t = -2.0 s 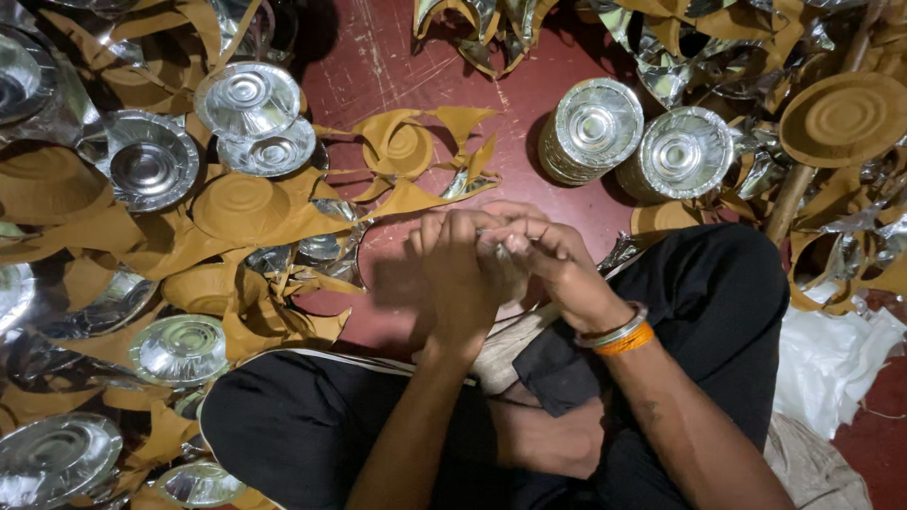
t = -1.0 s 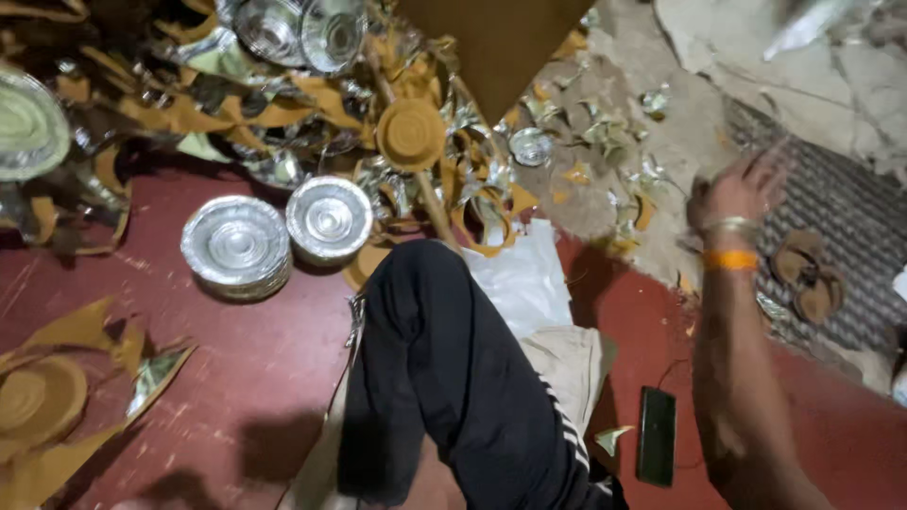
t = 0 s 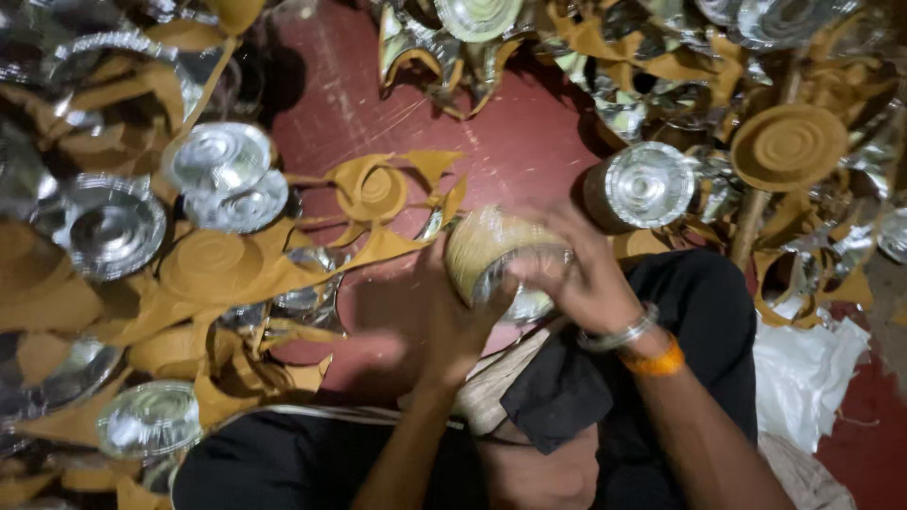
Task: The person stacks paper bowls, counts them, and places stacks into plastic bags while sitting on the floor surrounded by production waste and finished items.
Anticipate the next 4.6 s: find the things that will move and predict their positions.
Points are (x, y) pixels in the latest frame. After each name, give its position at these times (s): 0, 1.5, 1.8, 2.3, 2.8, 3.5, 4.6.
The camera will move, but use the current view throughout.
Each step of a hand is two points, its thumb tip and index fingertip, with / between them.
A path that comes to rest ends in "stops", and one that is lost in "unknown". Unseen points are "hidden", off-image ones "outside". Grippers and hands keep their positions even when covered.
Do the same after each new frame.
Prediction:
tall stack of foil-lined paper bowls: (503, 259) (439, 265) (436, 262) (434, 262) (430, 263) (397, 260) (656, 180)
left hand: (511, 281)/(450, 232) (431, 302)/(331, 257) (434, 302)/(326, 254) (422, 295)/(334, 256) (425, 301)/(333, 260) (406, 276)/(357, 249) (521, 310)/(511, 285)
right hand: (507, 274)/(507, 214) (507, 296)/(492, 298) (502, 290)/(497, 287) (511, 308)/(488, 286) (495, 307)/(489, 301) (496, 311)/(482, 279) (766, 392)/(790, 386)

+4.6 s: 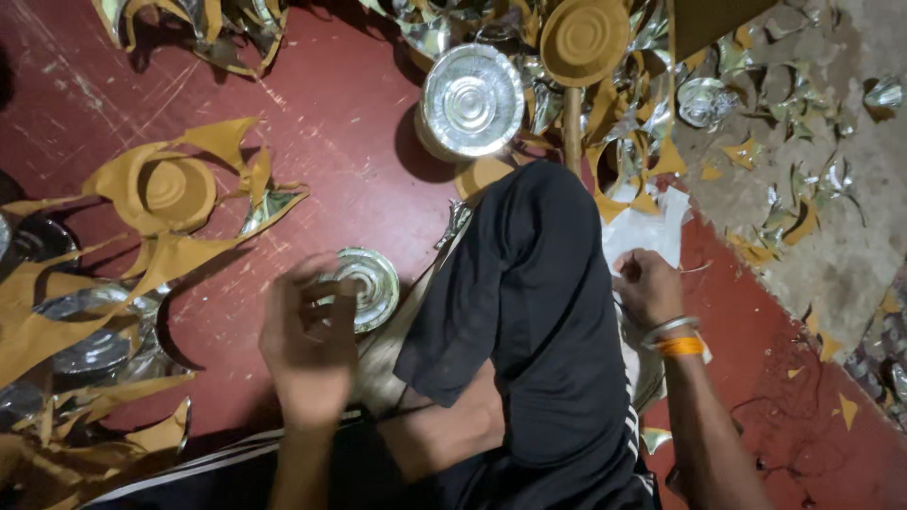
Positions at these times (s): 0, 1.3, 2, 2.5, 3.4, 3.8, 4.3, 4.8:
small stack of foil-lined paper bowls: (357, 289) (357, 289) (357, 289) (357, 289) (338, 306) (327, 254) (337, 274) (348, 297)
thin translucent plastic bag: (641, 248) (347, 324) (351, 339) (276, 288) (314, 308) (312, 265) (313, 288) (314, 316)
bunch of white plastic bags: (645, 234) (645, 234) (638, 251) (640, 261) stops
left hand: (349, 285)/(327, 262) (317, 287)/(317, 294) (333, 278)/(321, 312) (240, 278)/(232, 302) (207, 280)/(227, 261) (298, 296)/(265, 309) (318, 277)/(309, 274) (264, 273)/(274, 292)
right hand: (613, 270)/(629, 258) (344, 265)/(341, 270) (645, 268)/(671, 230) (280, 275)/(271, 268) (351, 247)/(329, 233) (361, 267)/(365, 254) (337, 250)/(322, 241) (313, 283)/(287, 274)

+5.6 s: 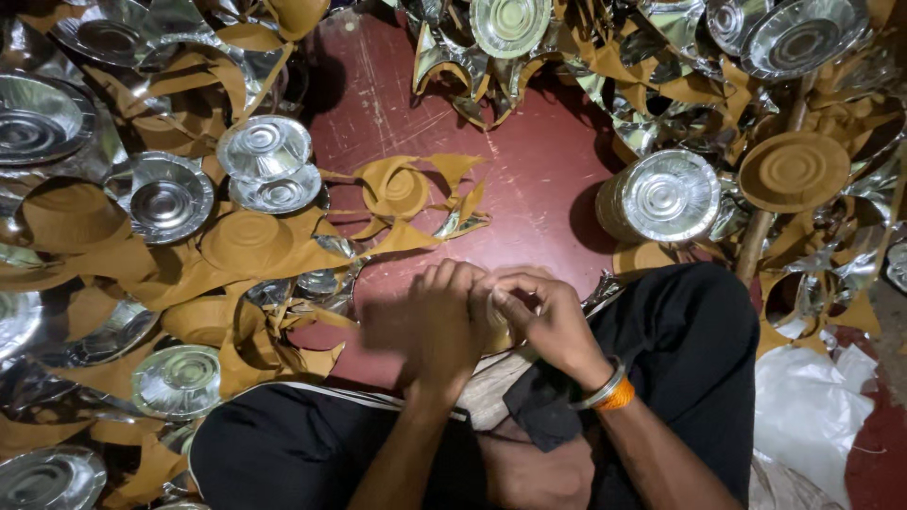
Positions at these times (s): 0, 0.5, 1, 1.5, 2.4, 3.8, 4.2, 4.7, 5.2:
tall stack of foil-lined paper bowls: (666, 197) (666, 197) (666, 197) (680, 194) (487, 279) (463, 274) stops
small stack of foil-lined paper bowls: (492, 319) (506, 283) hidden hidden hidden hidden hidden hidden hidden
thin translucent plastic bag: (490, 312) (498, 271) hidden hidden hidden hidden hidden hidden hidden
left hand: (492, 280)/(482, 286) (505, 297)/(493, 304) (593, 336)/(582, 331) (473, 279)/(474, 284) (510, 321)/(459, 253) (459, 300)/(407, 254) (465, 297)/(409, 252) (457, 296)/(408, 252) (453, 297)/(408, 249)
right hand: (501, 299)/(493, 287) (537, 253)/(532, 249) outside (699, 207)/(761, 163) (542, 275)/(540, 264) (522, 308)/(513, 277) (525, 318)/(512, 278) (525, 309)/(515, 280) (519, 316)/(523, 278)

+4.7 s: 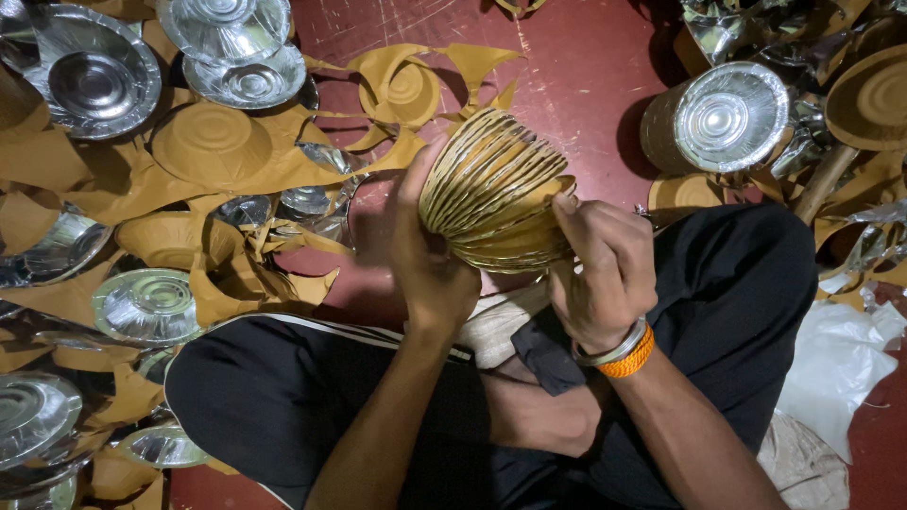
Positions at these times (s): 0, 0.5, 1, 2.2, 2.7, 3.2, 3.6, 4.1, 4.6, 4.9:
tall stack of foil-lined paper bowls: (496, 191) (495, 193) (442, 179) (754, 110) stops
small stack of foil-lined paper bowls: hidden hidden (560, 248) (560, 248) (560, 248) (560, 248) (560, 248) (560, 248) (521, 210) (544, 228)
thin translucent plastic bag: hidden hidden hidden (602, 237) (568, 218) (555, 261) (553, 268) (512, 247) (513, 207) (524, 226)
bunch of white plastic bags: (836, 361) (836, 361) (836, 361) (836, 361) (836, 361) (810, 258) (837, 354) stops
left hand: (484, 213)/(430, 150) (478, 214)/(429, 146) (442, 186)/(419, 156) (585, 244)/(589, 222) (522, 206)/(514, 219) (493, 201)/(486, 227) (564, 221)/(551, 236) (471, 187)/(484, 195) (434, 195)/(452, 189) (477, 207)/(477, 219)
right hand: (565, 237)/(566, 199) (557, 245)/(577, 198) (535, 235)/(531, 174) (614, 298)/(619, 253) (606, 190)/(597, 181) (817, 283)/(834, 292) (733, 292)/(773, 253) (554, 240)/(544, 226) (552, 218)/(549, 154) (599, 219)/(592, 197)

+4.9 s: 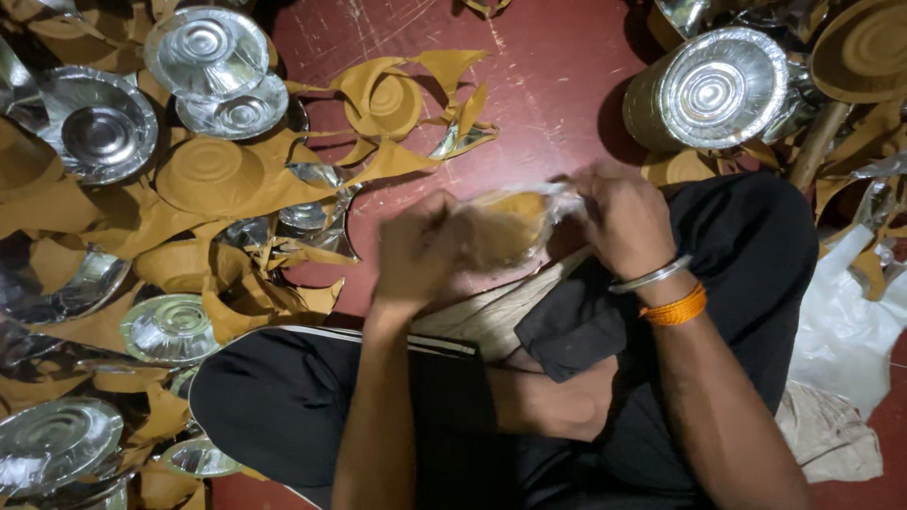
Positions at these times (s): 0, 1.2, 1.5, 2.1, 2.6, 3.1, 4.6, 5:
tall stack of foil-lined paper bowls: (717, 89) (717, 89) (717, 89) (717, 89) (717, 89) (717, 89) (508, 187) (480, 177)
small stack of foil-lined paper bowls: (507, 227) (517, 267) (512, 274) (518, 269) (534, 224) outside hidden hidden
thin translucent plastic bag: (510, 224) (517, 249) (515, 258) (519, 253) (532, 209) outside hidden hidden
left hand: (461, 210)/(463, 221) (511, 201)/(500, 217) (491, 203)/(479, 219) (517, 203)/(513, 223) (514, 203)/(497, 218) (601, 225)/(596, 221) (531, 231)/(470, 151) (487, 208)/(426, 141)
right hand: (586, 210)/(576, 189) (540, 240)/(518, 214) (548, 216)/(535, 212) (520, 217)/(509, 205) (560, 172)/(558, 169) outside (573, 190)/(577, 178) (551, 199)/(552, 205)

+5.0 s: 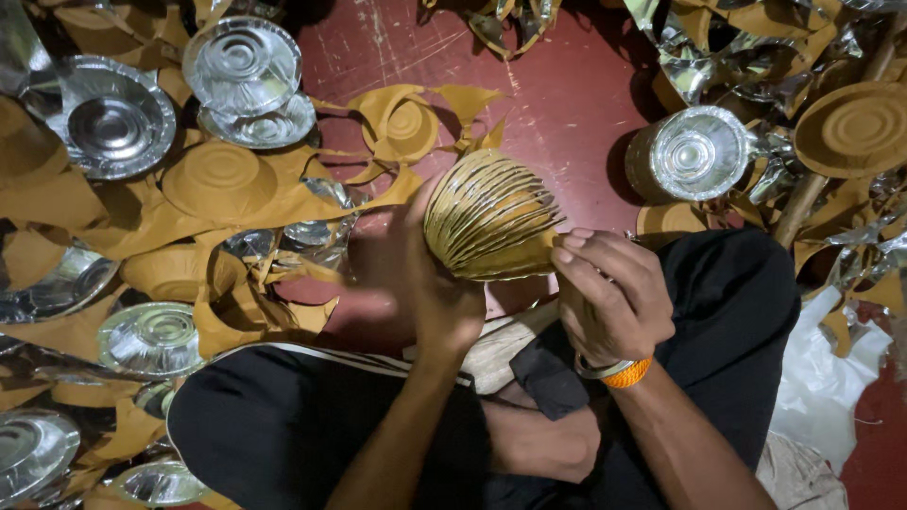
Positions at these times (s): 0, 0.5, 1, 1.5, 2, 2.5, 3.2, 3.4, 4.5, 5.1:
tall stack of foil-lined paper bowls: (492, 215) (490, 212) (487, 213) (490, 215) (493, 219) (494, 224) (523, 225) (721, 140) (708, 139) (708, 139)
left hand: (493, 244)/(442, 177) (486, 259)/(436, 172) (491, 236)/(432, 178) (483, 234)/(437, 178) (481, 234)/(437, 178) (482, 234)/(447, 182) (517, 222)/(485, 180) (569, 291)/(553, 227) (506, 244)/(509, 218) (511, 253)/(519, 247)
right hand: (558, 242)/(563, 249) (562, 244)/(562, 253) (552, 254)/(556, 248) (553, 250)/(548, 219) (552, 264)/(552, 225) (550, 264)/(555, 219) (558, 238)/(580, 183) (738, 137)/(793, 105) (607, 228)/(622, 188) (567, 234)/(570, 235)

